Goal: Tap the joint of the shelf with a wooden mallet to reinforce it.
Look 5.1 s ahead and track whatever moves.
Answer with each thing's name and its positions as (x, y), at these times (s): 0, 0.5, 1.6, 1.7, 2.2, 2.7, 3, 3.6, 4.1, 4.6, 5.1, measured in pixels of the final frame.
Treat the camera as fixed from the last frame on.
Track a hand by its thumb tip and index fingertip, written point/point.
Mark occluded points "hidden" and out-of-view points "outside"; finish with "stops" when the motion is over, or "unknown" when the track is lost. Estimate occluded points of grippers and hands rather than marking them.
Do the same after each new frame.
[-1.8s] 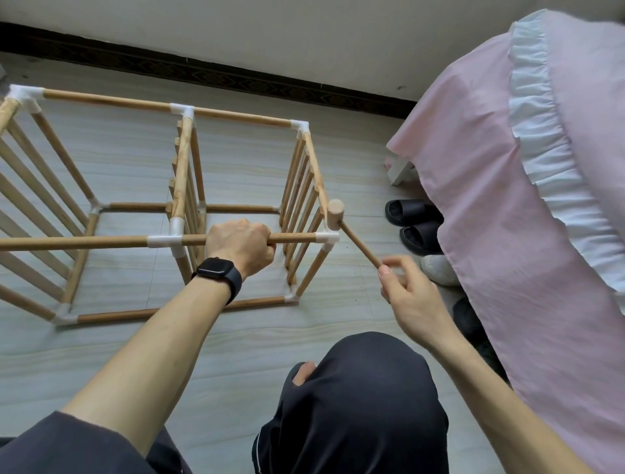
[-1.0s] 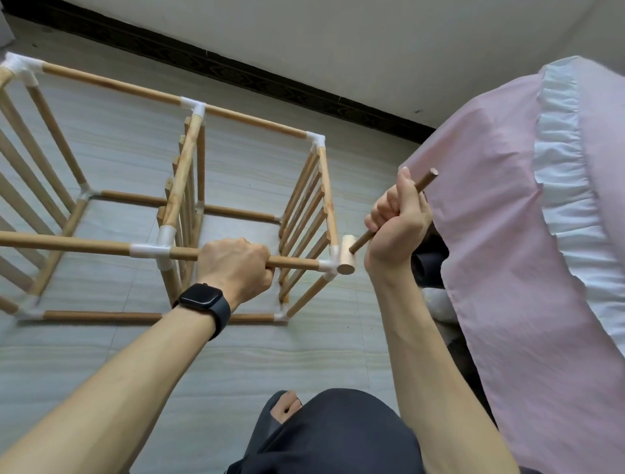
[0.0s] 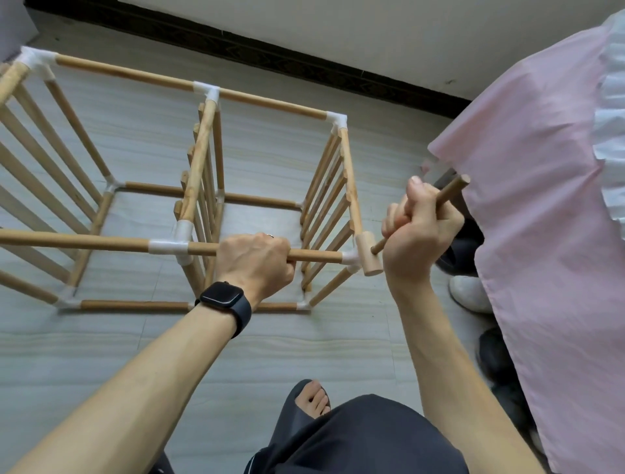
small wooden mallet: (389, 237) (404, 237) (368, 154) (367, 155) (419, 108) (387, 140) (326, 141) (276, 133) (266, 122) (273, 84) (286, 127)
wooden slatted shelf with white joints: (198, 195) (201, 196) (199, 219) (200, 219) (196, 219) (196, 220) (228, 222) (219, 235) (219, 233) (220, 232) (225, 224)
left hand: (287, 244)/(268, 260) (293, 244)/(273, 260) (212, 186)/(195, 126) (215, 187)/(202, 125) (221, 168)/(207, 132) (221, 174)/(208, 133) (259, 187)/(246, 146) (235, 258)/(239, 209) (236, 261)/(241, 209) (235, 260)/(240, 208) (243, 246)/(247, 199)
right hand: (411, 178)/(410, 218) (457, 201)/(421, 226) (382, 175)/(376, 199) (380, 173)/(376, 198) (404, 147)/(392, 172) (394, 158)/(385, 185) (337, 170)/(331, 179) (291, 155)/(294, 178) (287, 142)/(288, 170) (291, 120)/(284, 148) (300, 154)/(294, 165)

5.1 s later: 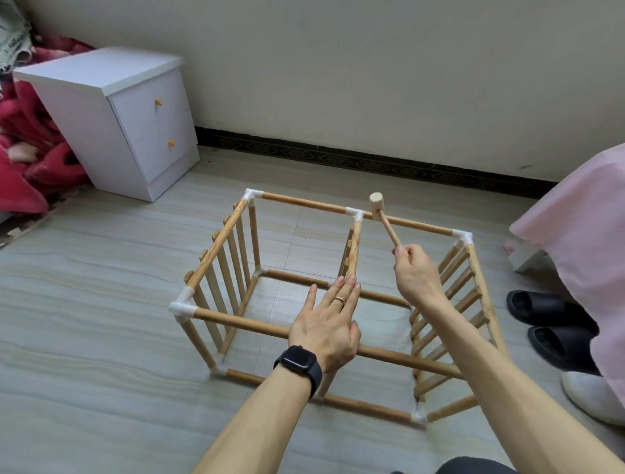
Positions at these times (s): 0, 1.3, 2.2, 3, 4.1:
small wooden mallet: (388, 225) (393, 305) (417, 332) (416, 342) (414, 341)
wooden slatted shelf with white joints: (340, 298) (353, 276) (360, 283) (368, 289) (365, 289)
left hand: (354, 317)/(356, 279) (327, 293)/(309, 322) (327, 298)/(311, 327) (327, 296)/(307, 321) (332, 298)/(321, 275)
right hand: (400, 244)/(393, 253) (415, 237)/(410, 269) (460, 321)/(439, 340) (442, 375)/(434, 398) (440, 367)/(442, 404)

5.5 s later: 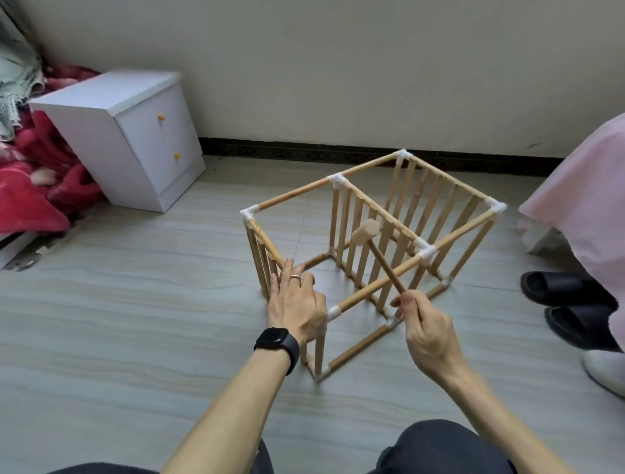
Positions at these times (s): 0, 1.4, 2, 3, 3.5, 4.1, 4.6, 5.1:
small wooden mallet: (383, 260) (367, 315) (362, 291) (257, 187) (264, 176) (266, 199) (353, 236) (359, 244)
wooden slatted shelf with white joints: (371, 246) (372, 247) (375, 244) (364, 225) (366, 226) (365, 226) (368, 236) (377, 248)
left hand: (316, 289)/(315, 281) (310, 283)/(310, 271) (310, 281)/(310, 272) (280, 241)/(273, 225) (281, 243)/(273, 227) (279, 242)/(274, 226) (282, 243)/(281, 243) (342, 317)/(331, 315)
right hand: (404, 291)/(392, 308) (405, 338)/(414, 364) (392, 319)/(399, 349) (281, 193)/(288, 208) (281, 198)/(289, 213) (288, 210)/(294, 229) (377, 255)/(372, 274) (381, 268)/(375, 287)

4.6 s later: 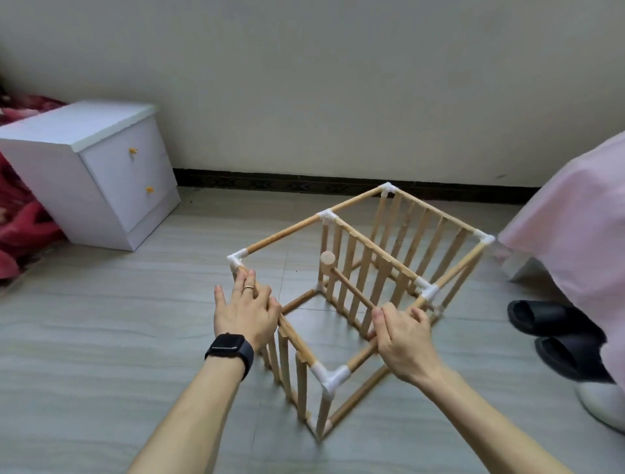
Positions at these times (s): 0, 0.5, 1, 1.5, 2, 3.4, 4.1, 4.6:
small wooden mallet: (350, 285) (359, 297) (391, 288) (371, 207) (358, 223) outside outside (570, 396)
wooden slatted shelf with white joints: (363, 281) (378, 300) (362, 316) (376, 375) (370, 374) (371, 372) (364, 359) (362, 356)
left hand: (271, 294)/(269, 292) (343, 381)/(332, 380) (321, 369)/(308, 366) (269, 270)/(253, 269) (276, 257)/(268, 263) (441, 411)/(383, 401) (430, 393)/(373, 391) (431, 391)/(373, 389)
right hand: (377, 306)/(373, 328) (384, 324)/(378, 345) (421, 317)/(417, 330) (397, 236)/(397, 251) (376, 240)/(378, 254) outside outside (576, 320)/(592, 361)

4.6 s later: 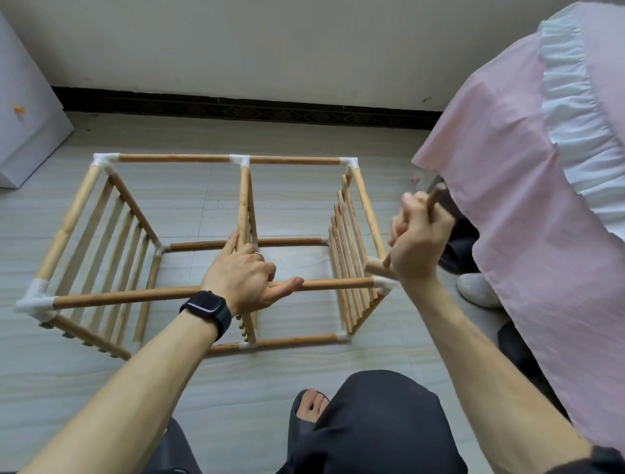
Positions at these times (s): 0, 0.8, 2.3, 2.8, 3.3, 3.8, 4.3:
small wooden mallet: (393, 256) (394, 265) (421, 309) (446, 293) (391, 208) (383, 138) (368, 159)
left hand: (301, 276)/(264, 286) (328, 276)/(311, 246) (368, 305)/(365, 260) (365, 308)/(364, 263) (271, 223)/(260, 189) (241, 222)/(241, 189) (242, 223)/(242, 189)
right hand: (404, 195)/(408, 224) (444, 217)/(441, 246) (447, 352)/(444, 374) (449, 345)/(443, 370) (405, 240)/(394, 254) (397, 167)/(389, 184) (388, 177)/(388, 196)

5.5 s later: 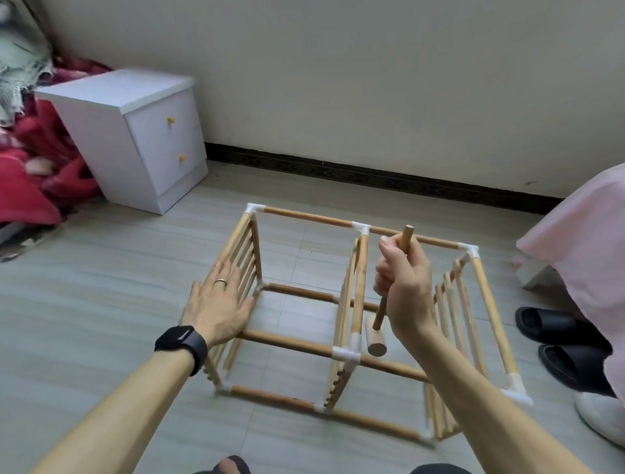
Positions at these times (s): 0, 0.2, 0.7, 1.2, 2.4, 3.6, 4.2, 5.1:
small wooden mallet: (384, 303) (362, 325) (355, 341) (368, 282) (386, 207) (396, 290) (414, 339) (414, 343)
wooden slatted shelf with white joints: (349, 313) (345, 313) (345, 315) (350, 320) (346, 310) (347, 315) (368, 296) (368, 300)
left hand: (249, 290)/(236, 262) (244, 293)/(229, 261) (245, 295)/(230, 262) (326, 279)/(334, 298) (248, 273)/(222, 244) (324, 355)/(342, 327) (331, 330)/(330, 292) (330, 329)/(331, 291)
right hand: (385, 240)/(383, 259) (372, 267)/(370, 303) (365, 281)/(366, 315) (420, 244)/(394, 267) (405, 230)/(404, 246) (417, 330)/(408, 345) (438, 385)/(434, 407) (439, 378)/(446, 402)

